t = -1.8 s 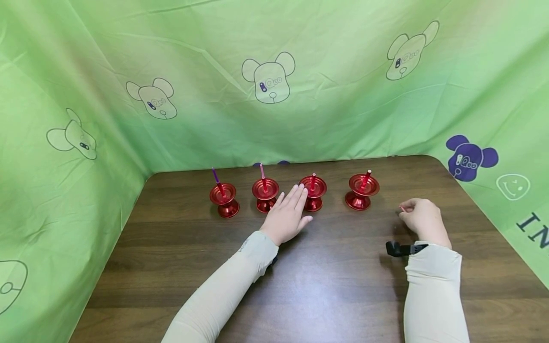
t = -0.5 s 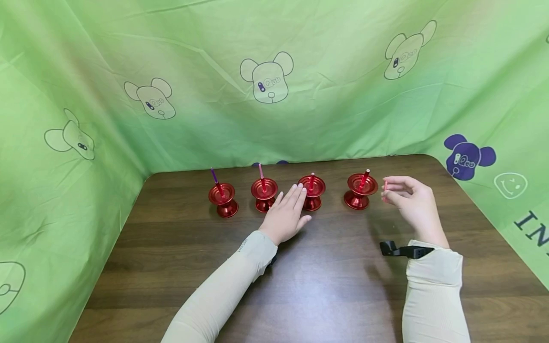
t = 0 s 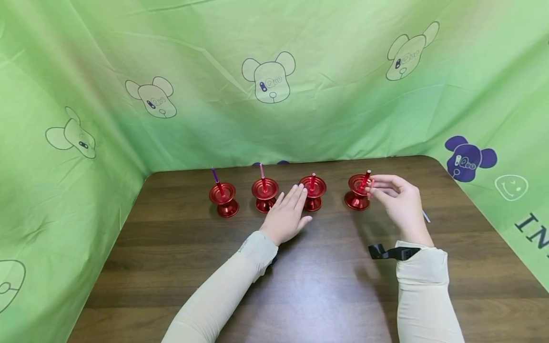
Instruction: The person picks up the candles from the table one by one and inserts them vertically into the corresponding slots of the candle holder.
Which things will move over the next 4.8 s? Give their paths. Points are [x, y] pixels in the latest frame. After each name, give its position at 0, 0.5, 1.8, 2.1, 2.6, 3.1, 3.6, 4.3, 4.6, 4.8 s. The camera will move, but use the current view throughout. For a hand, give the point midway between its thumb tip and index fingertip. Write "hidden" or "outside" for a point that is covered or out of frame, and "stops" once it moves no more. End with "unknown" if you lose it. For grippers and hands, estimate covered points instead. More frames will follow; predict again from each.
thin orange-pink candle: [370, 187] [360, 189] [328, 175] [325, 170] [316, 166] stops
right hand: [384, 183] [375, 184] [342, 170] [339, 164] [331, 161] [329, 161] stops

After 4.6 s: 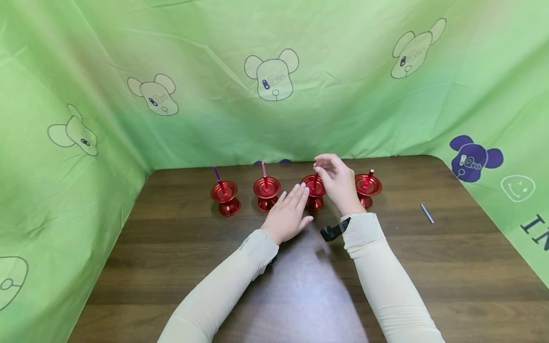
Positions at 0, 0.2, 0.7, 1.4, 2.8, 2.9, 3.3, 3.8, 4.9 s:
right hand: [331, 162] [331, 163] [329, 163] [337, 162] [432, 179] [434, 182] [436, 192] [440, 209] [442, 208]

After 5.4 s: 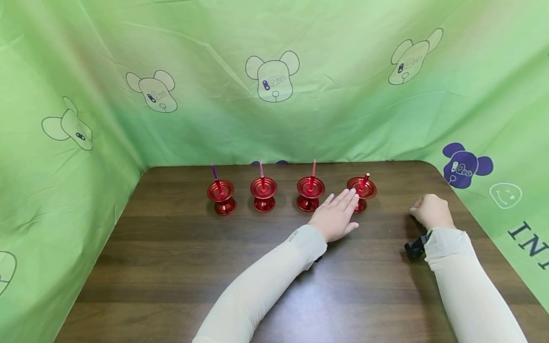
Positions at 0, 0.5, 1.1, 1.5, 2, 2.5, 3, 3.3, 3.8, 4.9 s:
thin light blue candle: hidden hidden [399, 199] [393, 192] [390, 182] [387, 173] [380, 167] [377, 166] [374, 167] [370, 168]
right hand: [429, 210] [426, 202] [412, 191] [407, 186] [406, 175] [405, 166] [399, 160] [396, 158] [392, 159] [387, 161]

